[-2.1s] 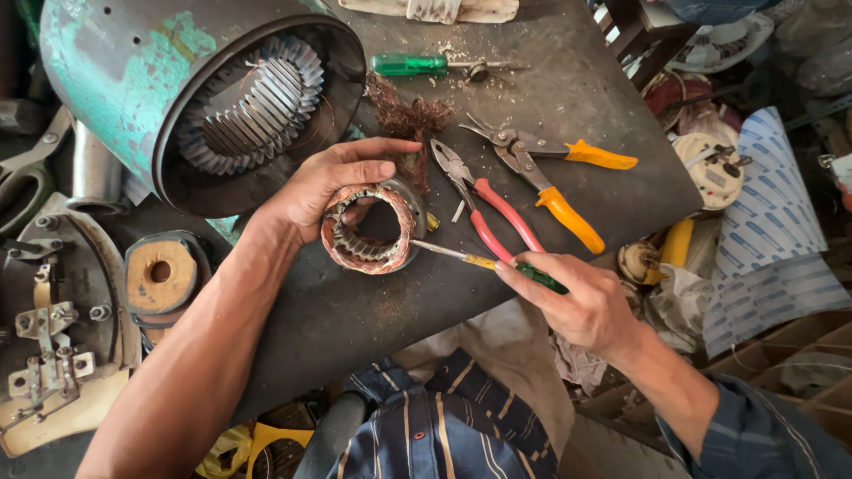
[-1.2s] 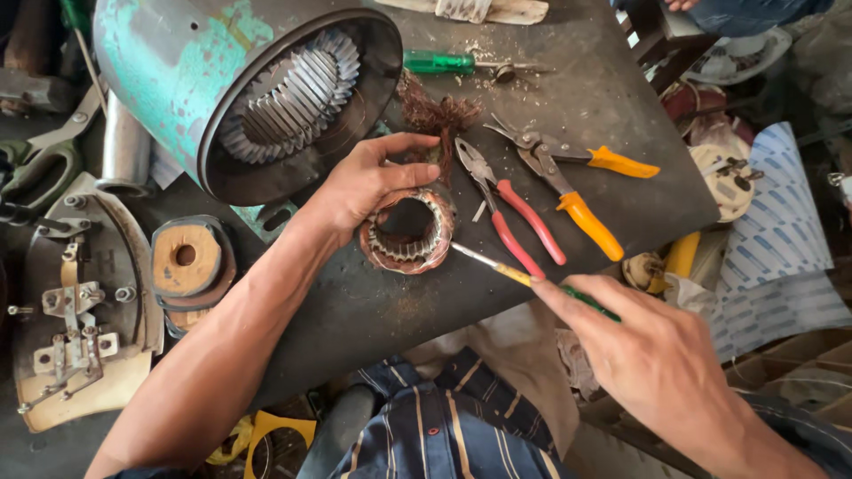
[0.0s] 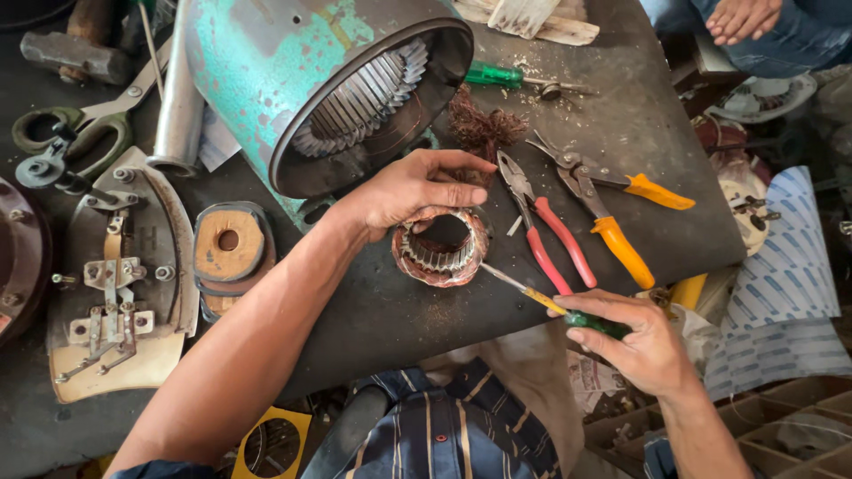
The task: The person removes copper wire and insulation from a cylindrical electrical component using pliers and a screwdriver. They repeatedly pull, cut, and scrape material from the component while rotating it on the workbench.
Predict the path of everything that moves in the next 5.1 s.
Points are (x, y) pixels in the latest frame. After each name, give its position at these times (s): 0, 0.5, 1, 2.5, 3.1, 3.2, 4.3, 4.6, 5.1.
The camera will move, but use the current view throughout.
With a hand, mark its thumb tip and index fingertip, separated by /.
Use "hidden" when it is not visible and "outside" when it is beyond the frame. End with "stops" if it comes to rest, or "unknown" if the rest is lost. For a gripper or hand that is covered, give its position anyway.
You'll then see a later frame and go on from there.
small copper-wound stator: (441, 242) (429, 244) (445, 259) (435, 240) (429, 240) (431, 240) (445, 248) (449, 250) (452, 253)
green screwdriver with yellow-sleeved shaft: (555, 306) (548, 307) (547, 357) (541, 171) stops
small yellow-handled screwdriver: (485, 230) (485, 230) hidden (529, 232) (527, 263) (526, 261) (518, 283) (517, 296) (491, 319)
left hand: (481, 198)/(492, 175) (467, 209)/(488, 186) (492, 243)/(494, 191) (470, 199)/(473, 176) (463, 198)/(467, 173) (463, 196)/(467, 172) (485, 219)/(470, 179) (493, 227)/(482, 175) (500, 228)/(489, 158)
right hand: (572, 335)/(561, 299) (567, 337)/(555, 303) (560, 380)/(531, 334) (557, 250)/(540, 223) (550, 266)/(524, 256) (549, 264)/(524, 254) (528, 283)/(495, 266) (520, 287)/(500, 272) (495, 299)/(485, 276)

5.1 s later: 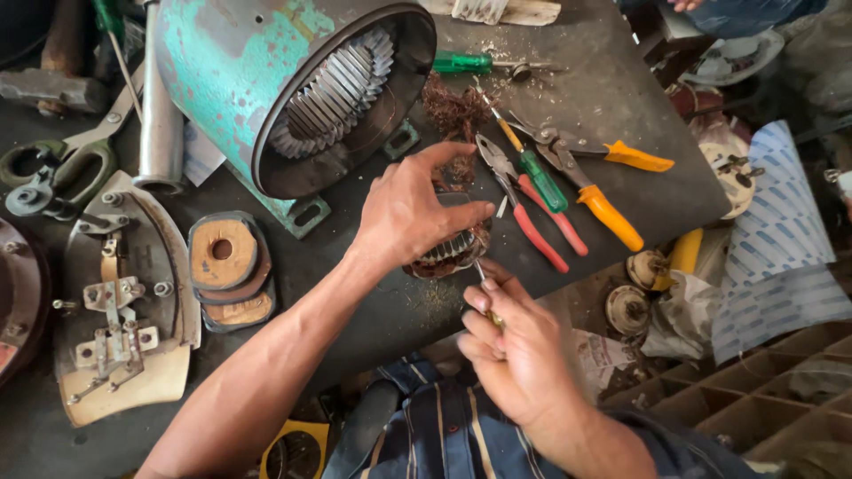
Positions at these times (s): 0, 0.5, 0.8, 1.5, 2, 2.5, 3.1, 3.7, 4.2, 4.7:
small copper-wound stator: (446, 243) (444, 246) (433, 244) (442, 247) (439, 245) (442, 247) (433, 244) (438, 240) (449, 256) (424, 289)
small yellow-handled screwdriver: (490, 299) (486, 315) (478, 315) (487, 311) (517, 262) (497, 249) (504, 275) (481, 283) (535, 242) (475, 271)
left hand: (489, 212)/(470, 146) (484, 219)/(473, 157) (473, 222)/(471, 170) (483, 217)/(466, 156) (474, 211)/(467, 166) (475, 208)/(458, 155) (468, 204)/(445, 145) (474, 203)/(453, 134) (481, 218)/(508, 153) (466, 252)/(460, 184)
right hand: (493, 283)/(481, 263) (493, 297)/(478, 266) (483, 290)/(477, 255) (502, 281)/(481, 249) (542, 261)/(516, 245) (519, 244)/(513, 244) (504, 292)/(501, 288) (483, 332)/(470, 348) (512, 279)/(512, 227) (402, 339)/(447, 289)

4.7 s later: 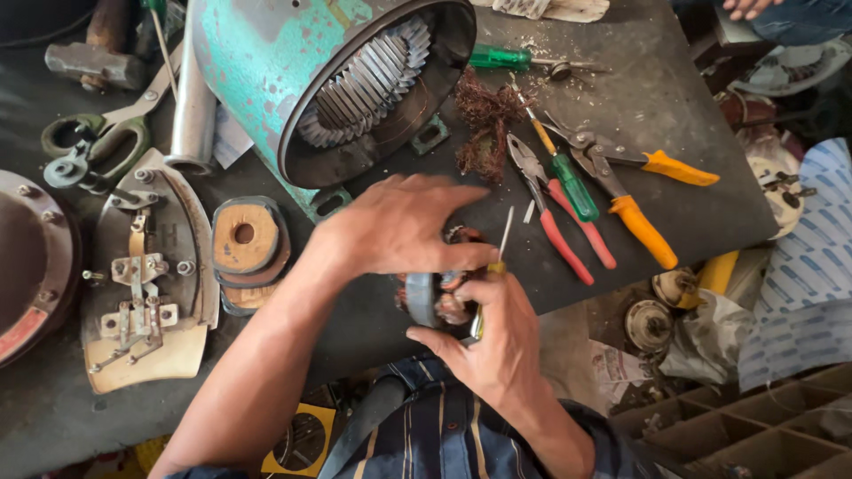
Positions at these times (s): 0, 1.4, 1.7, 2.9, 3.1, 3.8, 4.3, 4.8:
small copper-wound stator: (441, 286) (444, 263) (441, 260) (443, 221) (459, 228) (480, 257) (479, 258) (470, 242)
small yellow-handled screwdriver: (494, 273) (491, 333) (487, 330) (507, 280) (531, 289) (529, 311) (521, 316) (541, 316)
left hand: (486, 252)/(486, 183) (484, 247)/(498, 199) (482, 248)/(488, 195) (449, 152)/(464, 153) (465, 157)/(488, 157) (510, 218)/(500, 183) (516, 237)/(521, 218) (508, 234)/(505, 199)
right hand: (414, 334)/(464, 289) (483, 340)/(480, 310) (478, 330)/(477, 302) (490, 280)/(492, 260) (510, 287)/(514, 263) (511, 310)/(515, 286) (516, 321)/(518, 293) (510, 310)/(536, 299)

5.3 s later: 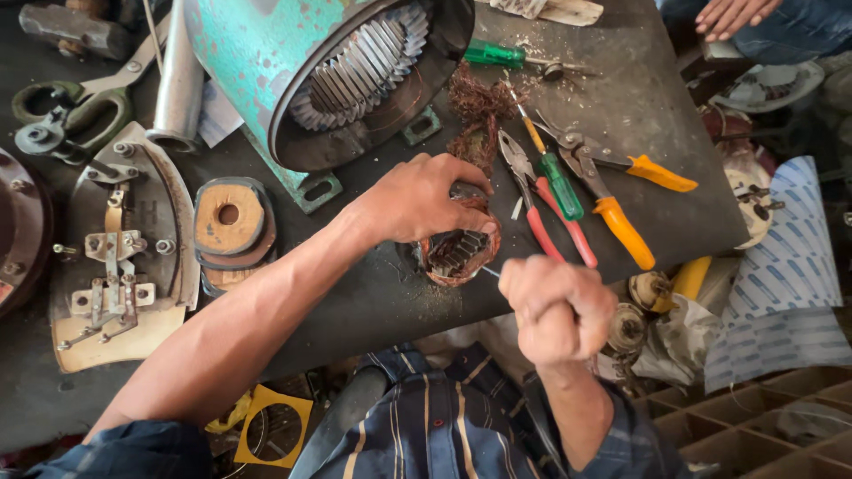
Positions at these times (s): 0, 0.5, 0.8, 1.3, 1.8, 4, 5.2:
small copper-wound stator: (454, 241) (453, 242) (448, 247) (427, 215) (416, 200) (380, 159) (422, 185)
small yellow-handled screwdriver: (502, 277) (528, 252) (545, 236) (574, 210) (505, 182) stops
left hand: (492, 232)/(482, 195) (490, 228)/(480, 189) (483, 219)/(484, 180) (468, 200)/(452, 148) (461, 159)/(432, 104) (828, 399)/outside (405, 177)/(391, 96)
right hand: (536, 286)/(532, 313) (527, 248)/(513, 270) (504, 242)/(489, 259) (636, 233)/(616, 241) (542, 201)/(546, 175) unknown

